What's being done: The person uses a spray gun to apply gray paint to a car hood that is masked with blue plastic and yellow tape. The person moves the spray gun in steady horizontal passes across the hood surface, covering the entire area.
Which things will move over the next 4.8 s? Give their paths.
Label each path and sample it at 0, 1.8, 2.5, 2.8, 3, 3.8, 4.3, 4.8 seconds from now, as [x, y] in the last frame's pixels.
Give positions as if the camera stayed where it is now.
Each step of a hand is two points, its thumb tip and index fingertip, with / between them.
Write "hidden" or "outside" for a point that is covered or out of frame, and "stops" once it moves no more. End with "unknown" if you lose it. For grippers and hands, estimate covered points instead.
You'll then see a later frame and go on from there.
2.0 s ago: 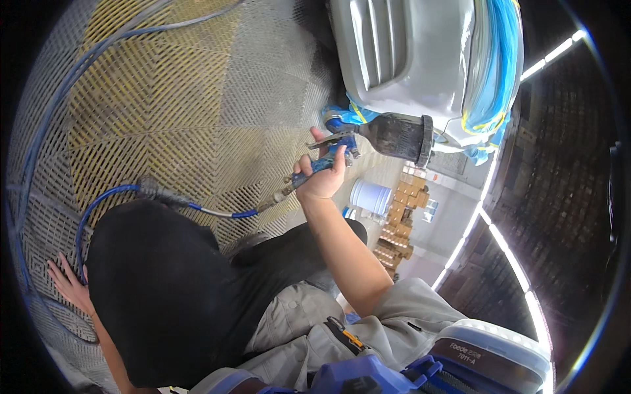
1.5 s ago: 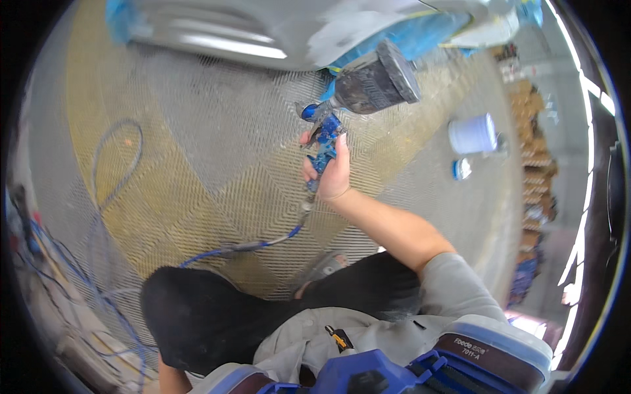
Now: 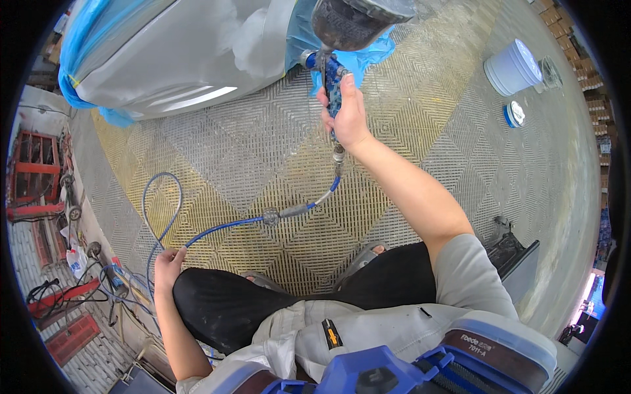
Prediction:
blue spray gun with dark paint cup: [331, 65] [595, 170] hidden hidden hidden hidden hidden hidden
blue air hose: [270, 218] [341, 340] hidden hidden hidden hidden hidden hidden
left hand: [183, 249]/[181, 258] [197, 314]/[191, 317] [261, 330]/[243, 325] [409, 204]/[380, 208] [451, 140]/[425, 146] [530, 51]/[520, 56] outside/[509, 0] outside/[512, 6]

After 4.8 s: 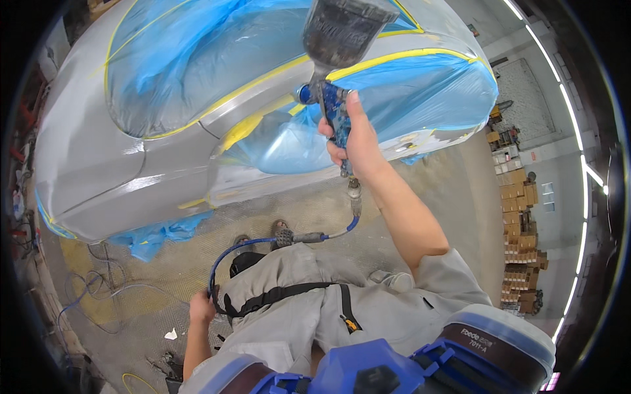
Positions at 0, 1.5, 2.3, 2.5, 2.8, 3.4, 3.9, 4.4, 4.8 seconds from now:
blue spray gun with dark paint cup: [331, 96] [369, 50] [394, 90] [381, 97] [423, 76] [466, 73] [455, 50] [468, 41] [487, 50]
blue air hose: [285, 238] [306, 231] [307, 222] [312, 218] [337, 203] [386, 182] [398, 186] [420, 175] [436, 166]
left hand: [215, 288]/[211, 296] [218, 291]/[216, 301] [212, 287]/[213, 302] [212, 288]/[214, 303] [228, 280]/[229, 296] [252, 254]/[252, 276] [255, 253]/[257, 273] [269, 252]/[271, 272] [285, 236]/[283, 258]
right hand: [356, 91]/[325, 124] [390, 36]/[364, 65] [419, 93]/[383, 115] [406, 94]/[372, 119] [442, 81]/[412, 97] [481, 75]/[458, 79] [472, 47]/[447, 59] [483, 34]/[461, 39] [501, 45]/[484, 49]

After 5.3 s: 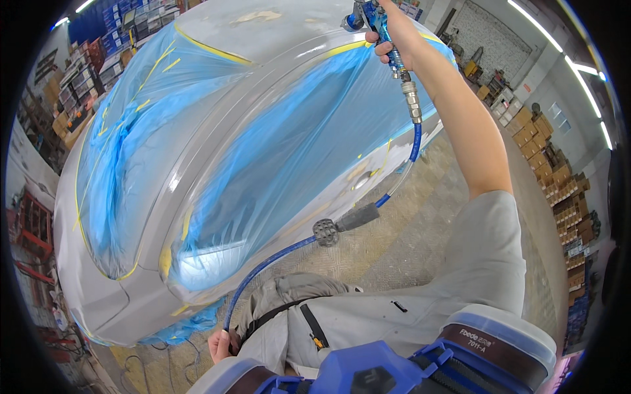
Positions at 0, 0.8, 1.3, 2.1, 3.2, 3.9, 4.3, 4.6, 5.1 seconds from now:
blue spray gun with dark paint cup: [372, 15] [326, 40] [301, 9] [251, 22] [183, 28] [225, 16] [310, 76] [437, 316] [433, 376]
blue air hose: [326, 232] [328, 253] [283, 257] [212, 307] [150, 263] [165, 285] [190, 314] [275, 360] outside
left hand: [223, 331]/[235, 349] [228, 344]/[236, 348] [212, 351]/[223, 356] [179, 365]/[184, 373] [169, 369]/[178, 378] [170, 365]/[177, 372] [181, 363]/[183, 364] [201, 371]/[204, 373] [217, 366]/[215, 363]
right hand: outside/[364, 17] [344, 17]/[324, 49] outside/[303, 21] [243, 0]/[265, 39] [163, 3]/[180, 27] outside/[227, 19] [345, 62]/[292, 81] [454, 335]/[417, 304] [428, 381]/[415, 379]

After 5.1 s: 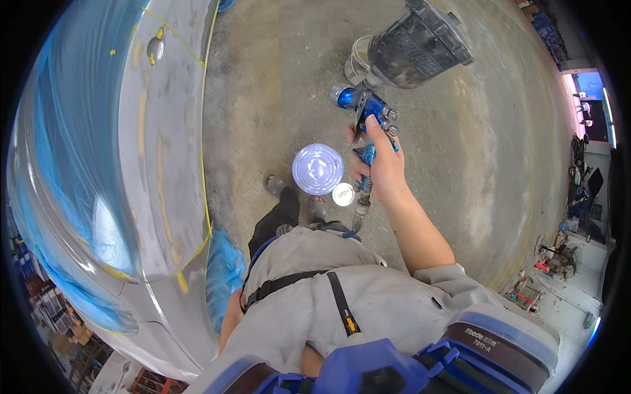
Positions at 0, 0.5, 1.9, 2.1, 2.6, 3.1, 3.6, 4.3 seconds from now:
blue spray gun with dark paint cup: [375, 108] [339, 49] outside outside outside hidden hidden hidden
blue air hose: [330, 228] [262, 188] [228, 91] [232, 80] [227, 54] [160, 33] [107, 14] [80, 50]
left hand: [248, 288]/[247, 287] [252, 258]/[252, 248] [260, 186]/[263, 190] [275, 170]/[280, 176] [266, 143]/[274, 154] [215, 132]/[226, 139] [230, 122]/[241, 128] [229, 100]/[243, 89]
right hand: [373, 120]/[358, 132] [341, 58]/[333, 79] outside outside outside unknown

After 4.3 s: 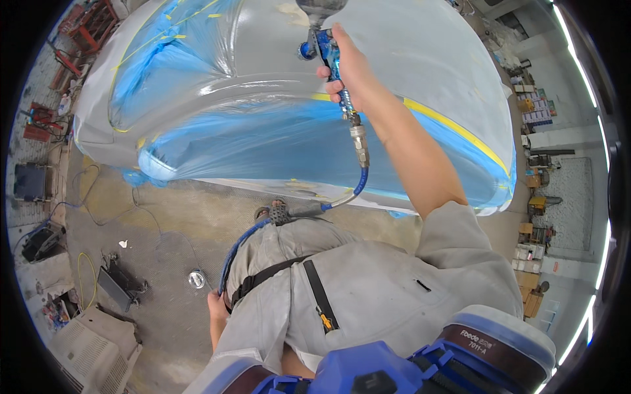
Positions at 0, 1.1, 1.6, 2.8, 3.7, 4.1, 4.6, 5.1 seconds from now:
blue spray gun with dark paint cup: [324, 44] [450, 97] [475, 114] [322, 28] [475, 100] [481, 99] [381, 32] [265, 19]
blue air hose: [279, 213] [329, 212] [355, 219] [285, 214] [358, 210] [359, 202] [291, 197] [246, 210]
left hand: [224, 286]/[226, 297] [218, 251]/[217, 257] [225, 240]/[223, 255] [212, 273]/[216, 289] [225, 232]/[220, 252] [232, 231]/[228, 251] [195, 258]/[201, 278] [196, 289]/[208, 303]
right hand: [338, 27]/[319, 53] [465, 90]/[441, 99] [489, 111]/[467, 117] [340, 11]/[317, 37] [489, 95]/[467, 101] [491, 94]/[471, 101] [396, 20]/[372, 36] outside/[261, 32]

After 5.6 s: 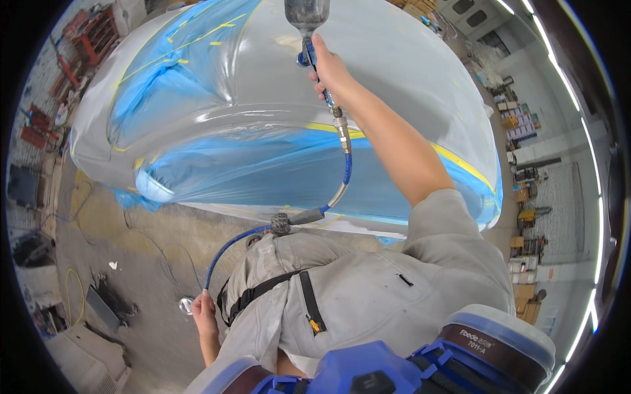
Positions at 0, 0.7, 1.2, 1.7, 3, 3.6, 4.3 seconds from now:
blue spray gun with dark paint cup: [309, 47] [441, 99] [471, 122] [384, 55] [351, 45] [451, 96] [438, 84]
blue air hose: [281, 225] [344, 221] [358, 219] [289, 207] [296, 210] [352, 214] [346, 209]
left hand: [203, 290]/[208, 308] [220, 255]/[217, 275] [231, 244]/[226, 266] [189, 272]/[194, 293] [200, 277]/[207, 297] [221, 251]/[218, 273] [224, 259]/[224, 279]
right hand: [318, 36]/[309, 63] [454, 92]/[435, 103] [480, 115]/[461, 125] [396, 45]/[376, 60] [361, 31]/[350, 55] [464, 89]/[444, 98] [450, 75]/[431, 87]

